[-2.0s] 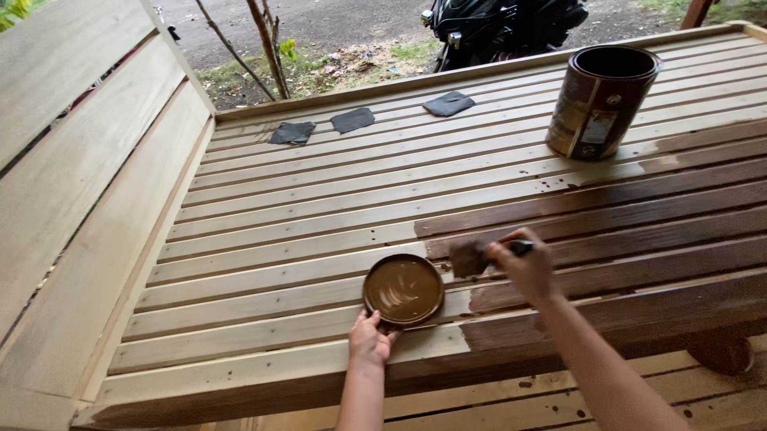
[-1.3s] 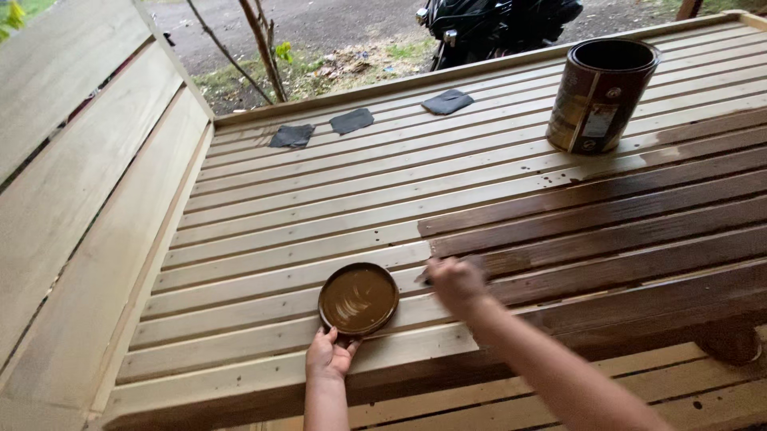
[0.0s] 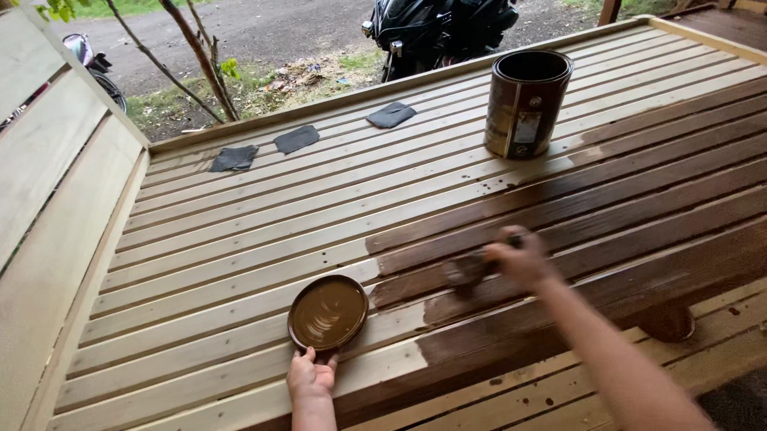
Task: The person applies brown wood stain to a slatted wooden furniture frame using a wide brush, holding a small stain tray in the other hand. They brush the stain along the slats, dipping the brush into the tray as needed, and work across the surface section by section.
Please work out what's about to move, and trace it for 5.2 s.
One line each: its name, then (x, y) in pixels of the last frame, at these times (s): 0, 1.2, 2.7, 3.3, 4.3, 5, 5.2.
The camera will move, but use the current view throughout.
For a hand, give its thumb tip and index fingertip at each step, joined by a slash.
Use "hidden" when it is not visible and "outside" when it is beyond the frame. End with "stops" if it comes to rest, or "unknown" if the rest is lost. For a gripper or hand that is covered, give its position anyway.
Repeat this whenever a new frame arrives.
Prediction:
round brown stain tray: (327, 314) (345, 301) (281, 347) (300, 345) (284, 339) (266, 345) (268, 345)
wide black-handled paintbrush: (479, 265) (622, 224) (348, 362) (301, 359) (398, 298) (458, 299) (434, 313)
left hand: (309, 340)/(300, 333) (329, 337)/(321, 324) (250, 380)/(249, 364) (272, 369)/(276, 351) (253, 364)/(259, 343) (233, 379)/(237, 360) (237, 377)/(239, 357)
right hand: (488, 247)/(492, 253) (623, 203)/(636, 200) (343, 353)/(348, 359) (303, 377)/(305, 368) (384, 289)/(390, 289) (459, 271)/(470, 274) (415, 277)/(433, 283)

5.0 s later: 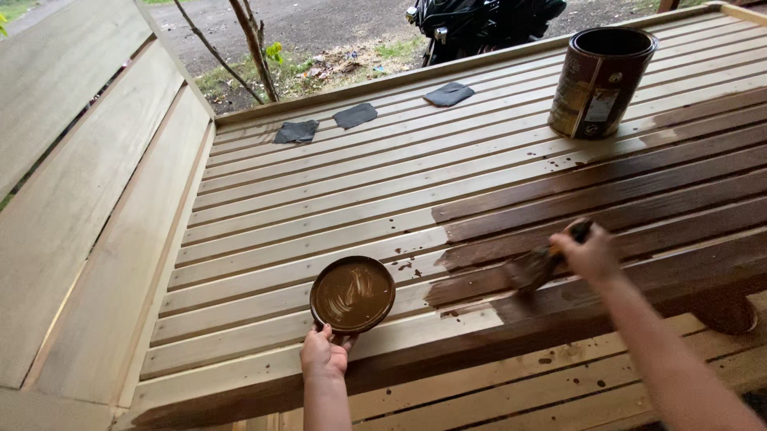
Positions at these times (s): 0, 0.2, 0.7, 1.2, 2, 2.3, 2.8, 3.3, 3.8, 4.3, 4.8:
round brown stain tray: (352, 295) (354, 294) (359, 293) (370, 289) (450, 269) (440, 270) (448, 268) (422, 278) (329, 298) (290, 298) (311, 298)
wide black-handled paintbrush: (546, 260) (522, 271) (479, 288) (501, 310) (766, 215) (640, 270) (683, 243) (588, 270) (542, 262) (349, 304) (537, 233)
left hand: (325, 321)/(325, 306) (328, 320)/(327, 304) (332, 319)/(331, 306) (344, 312)/(343, 299) (429, 294)/(420, 279) (421, 299)/(412, 283) (430, 296)/(421, 282) (404, 310)/(393, 294) (305, 331)/(300, 315) (260, 325)/(260, 315) (284, 324)/(284, 309)
right hand: (549, 232)/(559, 236) (504, 236)/(521, 243) (489, 284)/(490, 282) (496, 316)/(486, 317) (754, 218)/(763, 211) (636, 255)/(633, 259) (689, 215)/(696, 218) (579, 252)/(589, 257) (543, 226)/(554, 233) (339, 296)/(351, 300) (520, 218)/(531, 217)

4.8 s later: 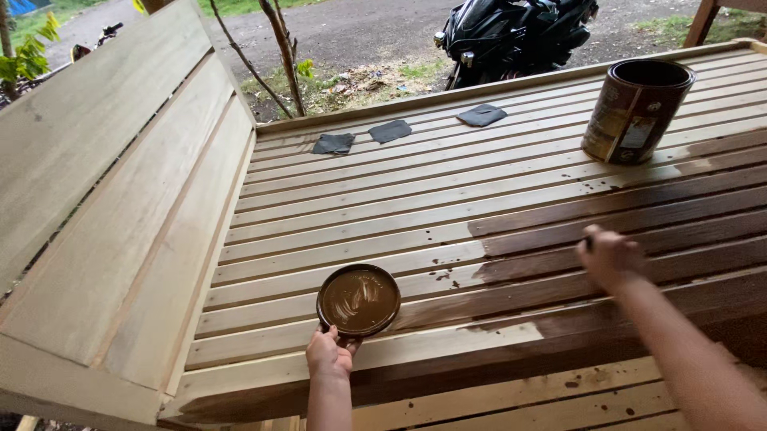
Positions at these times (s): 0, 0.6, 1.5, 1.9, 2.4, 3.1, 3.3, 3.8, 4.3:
round brown stain tray: (358, 300) (377, 295) (371, 292) (342, 305) (334, 297) (344, 290) (352, 290) (334, 290) (338, 288)
wide black-handled paintbrush: (590, 249) (443, 252) (395, 319) (500, 306) (450, 327) (413, 328) (521, 315) (393, 332) (545, 311)
left hand: (332, 324)/(330, 310) (351, 322)/(343, 308) (345, 302)/(346, 288) (311, 318)/(313, 303) (303, 317)/(308, 301) (311, 315)/(315, 300) (319, 315)/(322, 299) (302, 317)/(305, 303) (306, 315)/(308, 300)
right hand: (573, 234)/(584, 234) (444, 253)/(446, 248) (400, 328)/(402, 325) (481, 292)/(492, 298) (457, 298)/(462, 308) (412, 303)/(419, 310) (528, 290)/(534, 299) (392, 320)/(396, 330) (557, 292)/(562, 293)

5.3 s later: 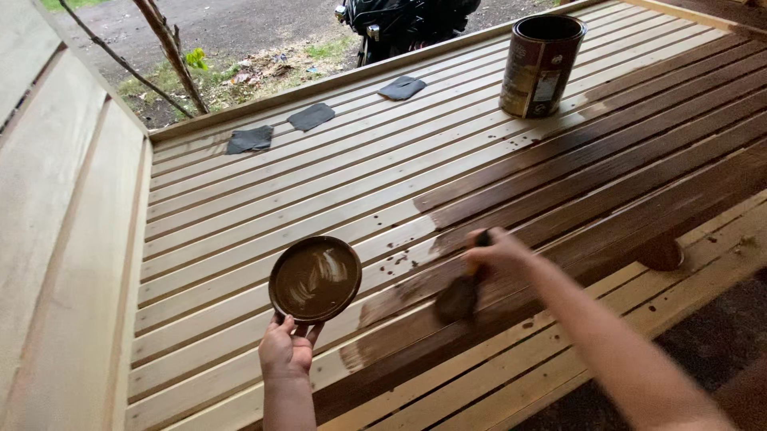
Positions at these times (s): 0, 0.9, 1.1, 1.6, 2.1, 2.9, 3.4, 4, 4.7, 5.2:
round brown stain tray: (314, 279) (313, 281) (324, 278) (419, 234) (421, 231) (270, 293) (242, 322) (234, 327) (239, 325) (248, 321)
wide black-handled paintbrush: (465, 285) (400, 315) (424, 299) (585, 220) (693, 163) (379, 312) (388, 307) (319, 339) (322, 330) (428, 243)
left hand: (287, 316)/(284, 297) (288, 316)/(282, 298) (298, 311)/(294, 294) (403, 259)/(397, 249) (415, 257)/(405, 250) (249, 332)/(243, 316) (217, 362)/(216, 346) (212, 367)/(208, 352) (216, 366)/(211, 353) (224, 361)/(222, 347)
right hand: (466, 258)/(469, 250) (379, 297)/(394, 301) (406, 272)/(419, 284) (568, 191)/(580, 203) (667, 138)/(679, 145) (348, 294)/(361, 299) (373, 282)/(381, 285) (309, 310)/(316, 311) (311, 300)/(320, 307) (408, 223)/(432, 227)

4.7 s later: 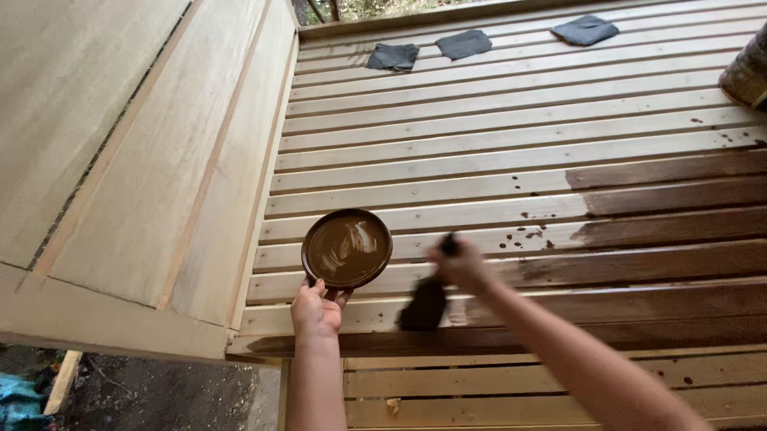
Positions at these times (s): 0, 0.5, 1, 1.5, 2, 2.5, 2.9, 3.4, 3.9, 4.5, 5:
round brown stain tray: (346, 249) (357, 249) (362, 246) (372, 248) (380, 248) (362, 247) (377, 245) (357, 247) (362, 256) (388, 249) (360, 261)
wide black-handled paintbrush: (433, 287) (599, 235) (504, 240) (470, 239) (625, 220) (473, 222) (638, 213) (516, 251) (522, 268) (663, 260) (486, 274)
left hand: (319, 282)/(315, 266) (329, 280)/(327, 265) (334, 274)/(331, 261) (343, 278)/(342, 268) (353, 276)/(349, 263) (335, 276)/(330, 264) (349, 275)/(343, 263) (330, 278)/(326, 264) (333, 284)/(330, 268) (356, 279)/(354, 263) (329, 292)/(326, 273)
right hand: (430, 252)/(437, 263) (582, 203)/(612, 216) (516, 201)/(523, 215) (464, 219)/(472, 232) (646, 170)/(647, 187) (474, 182)/(478, 199) (641, 166)/(644, 183) (531, 209)/(534, 226) (515, 239)/(516, 247) (663, 217)/(670, 220) (488, 246)/(482, 267)

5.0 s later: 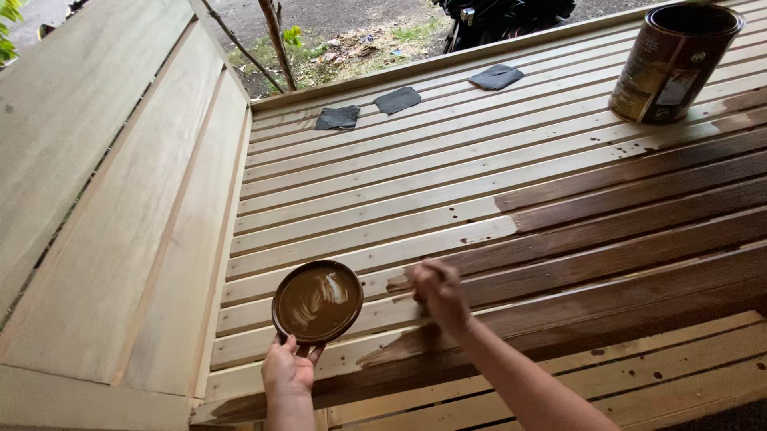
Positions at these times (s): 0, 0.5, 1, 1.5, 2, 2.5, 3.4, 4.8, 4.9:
round brown stain tray: (318, 302) (350, 289) (332, 295) (360, 296) (415, 296) (424, 295) (378, 303) (334, 307) (330, 306)
wide black-handled paintbrush: (424, 293) (580, 251) (459, 329) (496, 313) (470, 251) (439, 306) (491, 317) (559, 292) (491, 321)
left hand: (290, 336)/(287, 319) (323, 322)/(320, 309) (303, 330)/(301, 313) (332, 328)/(326, 310) (380, 327)/(380, 312) (395, 324)/(394, 307) (351, 333)/(345, 319) (305, 344)/(302, 333) (301, 343)/(298, 330)
right hand: (420, 268)/(421, 288) (571, 207)/(572, 235) (482, 280)/(475, 304) (473, 287)/(486, 302) (479, 217)/(474, 245) (435, 290)/(440, 314) (528, 260)/(521, 285) (528, 252)/(534, 269) (439, 303)/(450, 315)

